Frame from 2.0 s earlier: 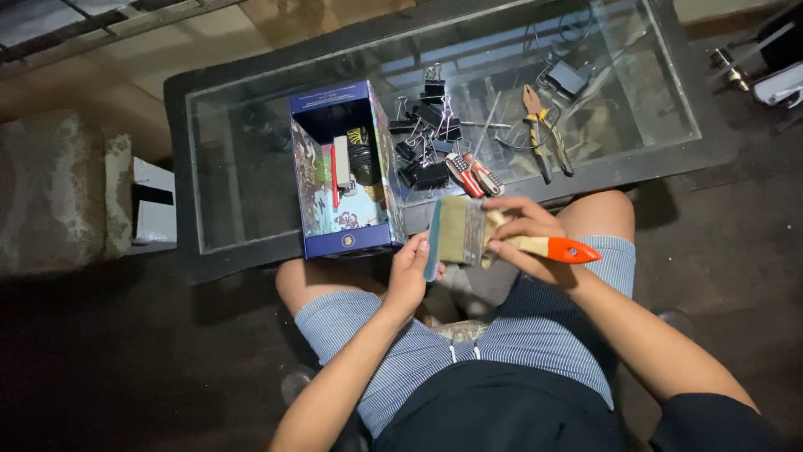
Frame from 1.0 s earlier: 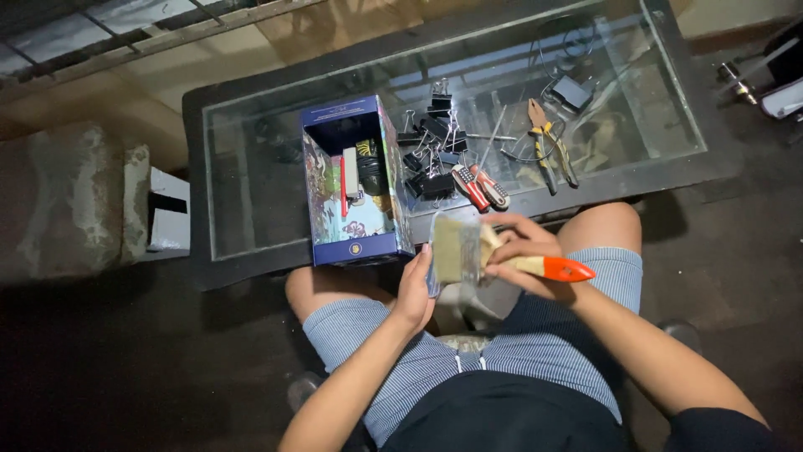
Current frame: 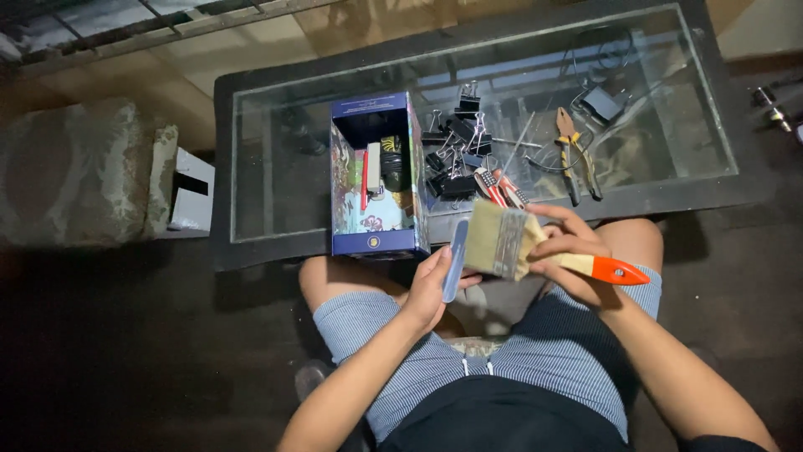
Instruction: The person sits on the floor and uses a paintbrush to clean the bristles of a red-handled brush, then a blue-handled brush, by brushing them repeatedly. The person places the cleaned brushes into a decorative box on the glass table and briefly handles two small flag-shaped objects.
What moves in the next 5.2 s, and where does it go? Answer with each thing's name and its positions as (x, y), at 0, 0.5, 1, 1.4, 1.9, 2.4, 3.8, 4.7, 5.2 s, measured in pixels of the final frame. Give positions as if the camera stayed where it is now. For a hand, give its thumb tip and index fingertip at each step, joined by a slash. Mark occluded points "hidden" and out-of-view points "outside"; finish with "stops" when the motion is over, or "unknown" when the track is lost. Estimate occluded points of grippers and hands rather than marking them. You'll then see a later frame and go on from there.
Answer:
paintbrush with orange-tipped wooden handle: (547, 254) (536, 270) (532, 272) (528, 272) (543, 245) (527, 266) (525, 272) (538, 264) (530, 271)
right hand: (531, 265)/(530, 257) (521, 285)/(521, 273) (516, 288)/(518, 285) (512, 287)/(515, 281) (522, 254)/(525, 246) (512, 271)/(505, 256) (509, 275)/(508, 267) (524, 264)/(522, 258) (516, 271)/(514, 266)

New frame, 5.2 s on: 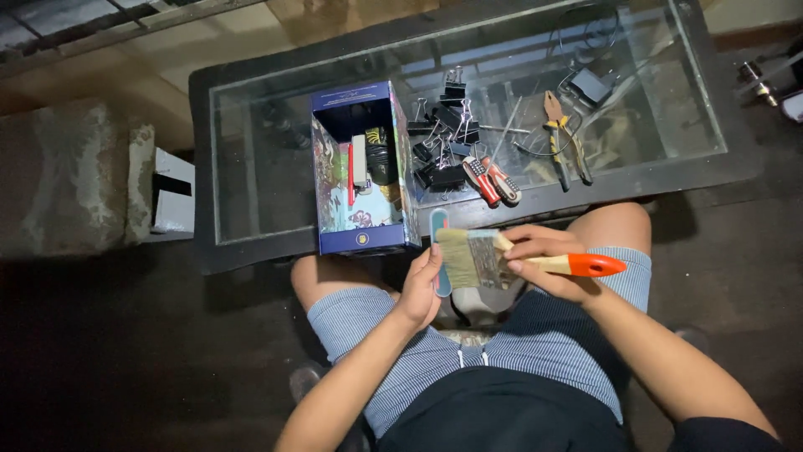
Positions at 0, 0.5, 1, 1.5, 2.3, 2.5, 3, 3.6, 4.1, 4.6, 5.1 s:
paintbrush with orange-tipped wooden handle: (523, 262) (530, 239) (539, 230) (524, 258) (528, 250) (522, 258) (539, 238) (521, 259) (561, 239) (573, 207) (572, 206)
blue nail file: (440, 254) (447, 261) (450, 252) (447, 253) (453, 244) (458, 250) (453, 251) (447, 256) (447, 251) (343, 155) (346, 142)
left hand: (439, 238)/(460, 241) (444, 243)/(460, 228) (437, 239)/(455, 234) (447, 256)/(450, 232) (452, 255)/(447, 227) (447, 259)/(450, 237) (449, 249)/(460, 241) (443, 239)/(463, 235) (448, 254)/(462, 247) (349, 171)/(334, 148) (351, 170)/(343, 159)
right hand: (509, 263)/(507, 257) (516, 238)/(512, 234) (525, 236)/(520, 230) (510, 261)/(503, 252) (515, 254)/(507, 249) (510, 260)/(502, 256) (527, 238)/(525, 227) (506, 261)/(504, 254) (545, 237)/(543, 232) (558, 199)/(560, 189) (555, 197)/(558, 187)

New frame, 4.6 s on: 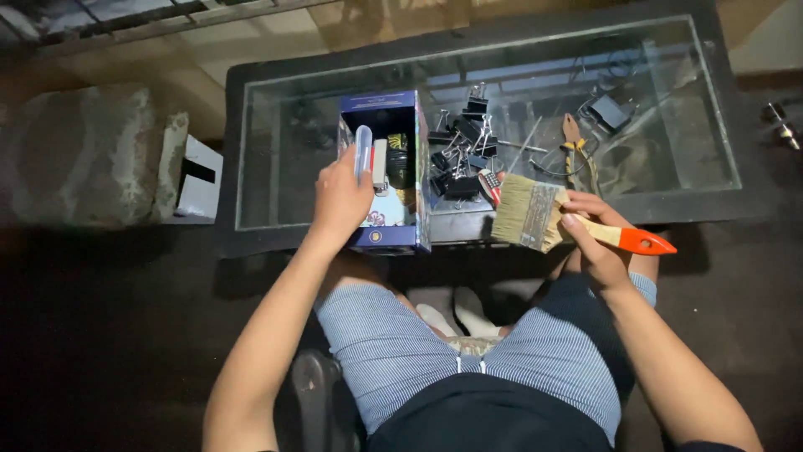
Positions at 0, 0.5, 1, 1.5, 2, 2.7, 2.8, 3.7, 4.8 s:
paintbrush with orange-tipped wooden handle: (577, 225) (577, 223) (581, 222) (579, 223) (579, 222) (581, 223) (582, 223) (611, 182) (523, 113)
left hand: (366, 171)/(355, 149) (368, 172)/(362, 160) (379, 176)/(371, 167) (380, 177)/(368, 164) (376, 179)/(373, 172) (377, 179)/(374, 173) (371, 180)/(372, 171) (457, 241)/(456, 232) (453, 244)/(455, 235)
right hand: (563, 215)/(566, 206) (561, 213)/(564, 205) (565, 212)/(568, 204) (561, 214)/(565, 204) (558, 214)/(562, 205) (560, 215)/(565, 206) (561, 215)/(565, 206) (604, 188)/(618, 184) (543, 107)/(549, 104)

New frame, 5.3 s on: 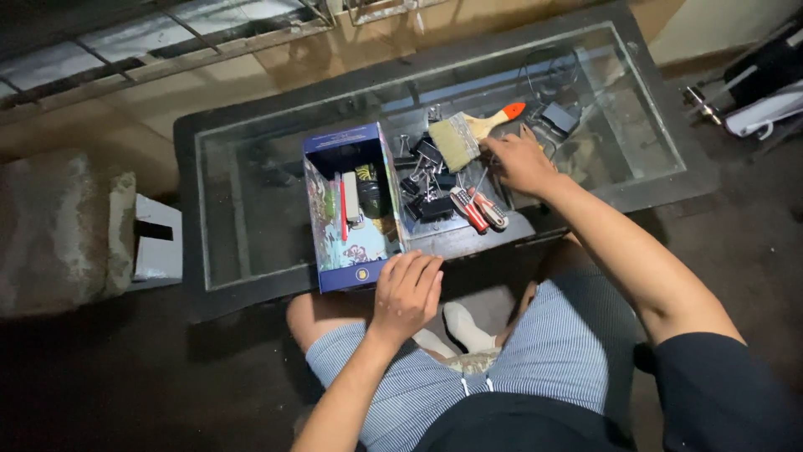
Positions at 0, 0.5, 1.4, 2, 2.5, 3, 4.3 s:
thin metal tools: (483, 173) (459, 196) (408, 245) (344, 184) hidden hidden hidden
left hand: (444, 272)/(442, 259) (441, 275)/(437, 259) (406, 226)/(401, 221) (349, 206)/(346, 224) (337, 200)/(337, 195) (338, 200)/(339, 196) (325, 177)/(326, 176)
right hand: (502, 179)/(485, 141) (505, 164)/(493, 151) (405, 247)/(406, 223) (469, 229)/(469, 214) (490, 231)/(490, 224) stops

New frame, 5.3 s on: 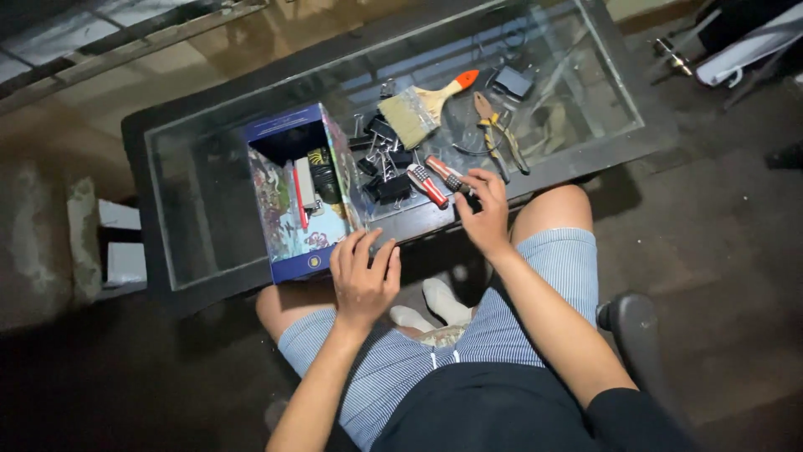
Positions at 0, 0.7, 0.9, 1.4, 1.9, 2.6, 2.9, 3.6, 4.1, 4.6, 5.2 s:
American flag nail clipper: (447, 175) (446, 174) (449, 174) (465, 178) (443, 214) (418, 251) (408, 246) (399, 271) (375, 257) (387, 264) (399, 267)
American flag nail clipper: (428, 186) (428, 186) (428, 186) (428, 186) (428, 186) (428, 186) (428, 186) (428, 186) (428, 186) (428, 184) (469, 220)
left hand: (395, 248)/(392, 244) (398, 253)/(398, 248) (399, 253)/(399, 249) (401, 251)/(399, 247) (404, 252)/(402, 244) (405, 267)/(402, 258) (391, 258)/(381, 246) (402, 262)/(403, 248) (377, 253)/(389, 259) (397, 258)/(403, 270) (399, 251)/(411, 246)
right hand: (457, 193)/(459, 179) (451, 199)/(446, 187) (456, 192)/(452, 182) (491, 179)/(489, 167) (474, 193)/(467, 186) (433, 228)/(423, 230) (428, 243)/(412, 234) (406, 295)/(411, 286) (431, 215)/(431, 215) (436, 203)/(442, 190) (468, 186)/(462, 183)

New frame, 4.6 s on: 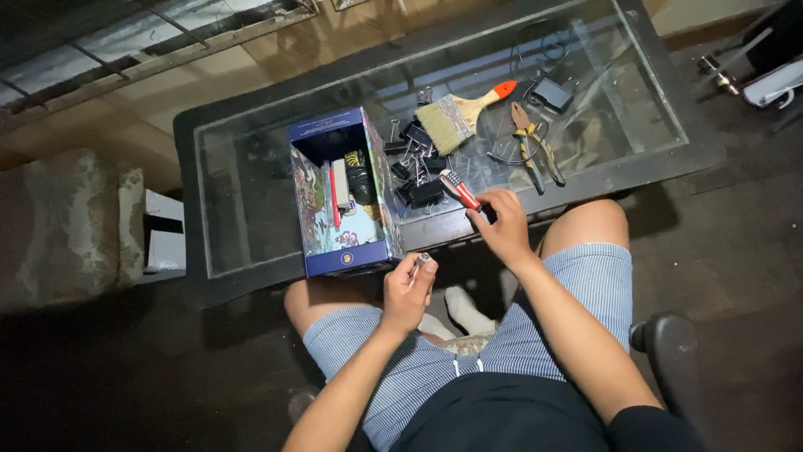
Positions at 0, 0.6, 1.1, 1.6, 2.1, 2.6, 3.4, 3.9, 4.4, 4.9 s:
American flag nail clipper: (419, 269) (430, 272) (431, 261) (433, 257) (433, 257) (433, 261) (435, 269) (437, 270) (435, 272) (431, 259)
American flag nail clipper: (462, 192) (502, 231) (469, 262) (459, 244) (472, 233) (483, 229) (486, 237) (480, 241) (475, 236) (466, 232)
left hand: (430, 263)/(434, 275) (432, 256)/(443, 252) (435, 254)/(432, 236) (431, 260)/(428, 230) (435, 260)/(438, 236) (437, 261)/(442, 240) (451, 270)/(449, 250) (446, 267)/(448, 252) (449, 268)/(447, 258) (441, 262)/(440, 258)
right hand: (469, 211)/(477, 199) (504, 196)/(497, 193) (460, 235)/(452, 232) (461, 237)/(458, 219) (474, 231)/(469, 221) (476, 232)/(481, 198) (477, 241)/(474, 210) (471, 243)/(465, 209) (471, 241)/(470, 197) (448, 258)/(484, 182)

